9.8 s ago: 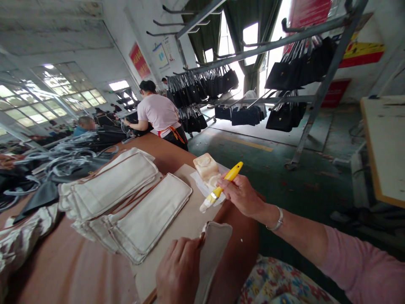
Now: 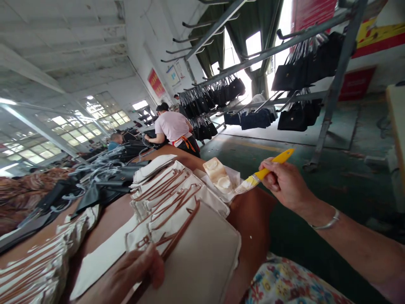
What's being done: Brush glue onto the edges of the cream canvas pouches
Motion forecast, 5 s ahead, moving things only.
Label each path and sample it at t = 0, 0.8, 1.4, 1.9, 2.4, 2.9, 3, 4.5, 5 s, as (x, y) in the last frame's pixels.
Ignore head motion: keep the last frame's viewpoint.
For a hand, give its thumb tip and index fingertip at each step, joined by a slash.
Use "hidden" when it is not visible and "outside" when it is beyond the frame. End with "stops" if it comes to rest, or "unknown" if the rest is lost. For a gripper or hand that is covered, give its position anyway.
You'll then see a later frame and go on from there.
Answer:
yellow-handled glue brush: (263, 173) (251, 185) (235, 172) (227, 175) (231, 187) (223, 202) (222, 208) hidden (230, 182)
cream canvas pouch with brown zipper: hidden (191, 263) (193, 250) (193, 250) (188, 267) (194, 274) (194, 274) (81, 265) (113, 241)
right hand: (264, 163)/(262, 169) (251, 179)/(250, 184) (233, 172)/(232, 175) (226, 178)/(224, 179) (230, 186)/(229, 189) (216, 203)/(218, 207) (217, 207)/(218, 211) unknown

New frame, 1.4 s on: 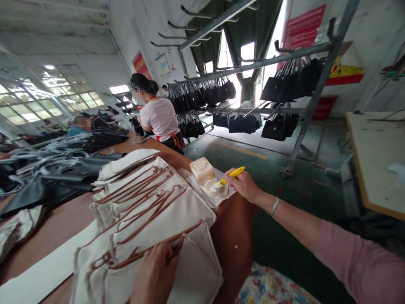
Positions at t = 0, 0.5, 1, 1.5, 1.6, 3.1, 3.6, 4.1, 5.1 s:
yellow-handled glue brush: (229, 177) (218, 180) (227, 194) (218, 214) (216, 221) hidden (223, 189) (236, 202) (225, 217)
cream canvas pouch with brown zipper: (171, 270) (172, 271) (164, 297) outside outside outside (49, 271) stops
cream canvas pouch with brown zipper: (149, 249) (149, 249) (149, 249) (149, 249) (149, 249) (149, 249) (149, 249) (188, 244) (210, 300)
left hand: (174, 256)/(171, 262) (174, 255)/(171, 265) (181, 256)/(180, 251) (186, 261)/(189, 260) (187, 262)/(190, 261) (19, 244)/(11, 255) (161, 219)/(160, 222) (198, 234)/(197, 241) (210, 272)/(209, 272)
right hand: (226, 177)/(225, 180) (217, 182)/(215, 184) (225, 194)/(223, 197) (210, 216)/(211, 220) (211, 220)/(211, 225) unknown

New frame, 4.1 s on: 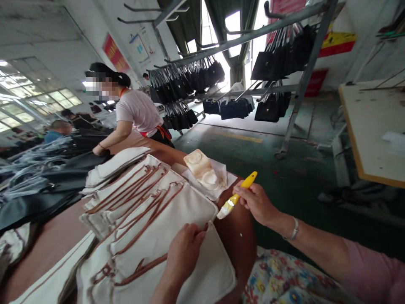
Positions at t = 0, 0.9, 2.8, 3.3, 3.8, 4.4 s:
yellow-handled glue brush: (237, 195) (227, 214) (233, 172) (218, 172) (229, 194) (211, 223)
cream canvas pouch with brown zipper: (187, 269) outside (178, 285) (178, 277) (173, 303) outside
left hand: (201, 232)/(201, 239) (219, 273)/(217, 272) (168, 281)/(168, 274) (170, 258)/(172, 262) (178, 262)/(179, 256) (196, 280)/(196, 273)
right hand: (236, 187)/(236, 193) (224, 208)/(232, 218) (230, 171)/(228, 174) (215, 176)/(212, 177) (226, 195)/(223, 197) (207, 221)/(210, 225)

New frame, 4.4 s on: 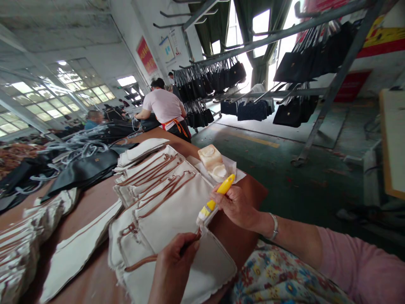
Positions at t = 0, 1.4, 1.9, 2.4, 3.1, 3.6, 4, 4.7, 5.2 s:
yellow-handled glue brush: (216, 198) hidden hidden (227, 178) (241, 169) (228, 169) (235, 167) (259, 178) (282, 171)
cream canvas pouch with brown zipper: (187, 270) (80, 250) (78, 238) (92, 215) stops
cream canvas pouch with brown zipper: (174, 218) (174, 218) (174, 218) (174, 218) (194, 211) (206, 228) (213, 236) (206, 243) (176, 243)

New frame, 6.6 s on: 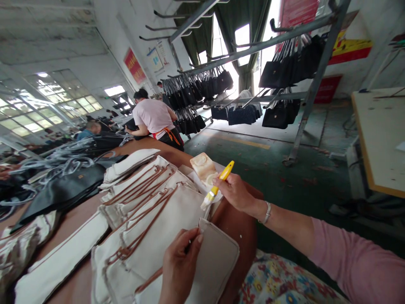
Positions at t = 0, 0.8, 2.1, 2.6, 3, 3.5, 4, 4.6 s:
yellow-handled glue brush: (218, 185) (221, 207) hidden (220, 166) (219, 170) (230, 173) (222, 176) (229, 196)
cream canvas pouch with brown zipper: (199, 266) (182, 291) (54, 262) (73, 236) stops
cream canvas pouch with brown zipper: (161, 232) (161, 232) (161, 232) (179, 222) (177, 223) (191, 232) (211, 250) hidden
left hand: (203, 236)/(205, 232) (199, 250)/(195, 245) (87, 236)/(85, 236) (171, 195)/(172, 199) (171, 197)/(173, 197) (185, 209)/(185, 203) (201, 230)/(202, 222) unknown
right hand: (212, 182)/(217, 190) (215, 206)/(220, 210) unknown

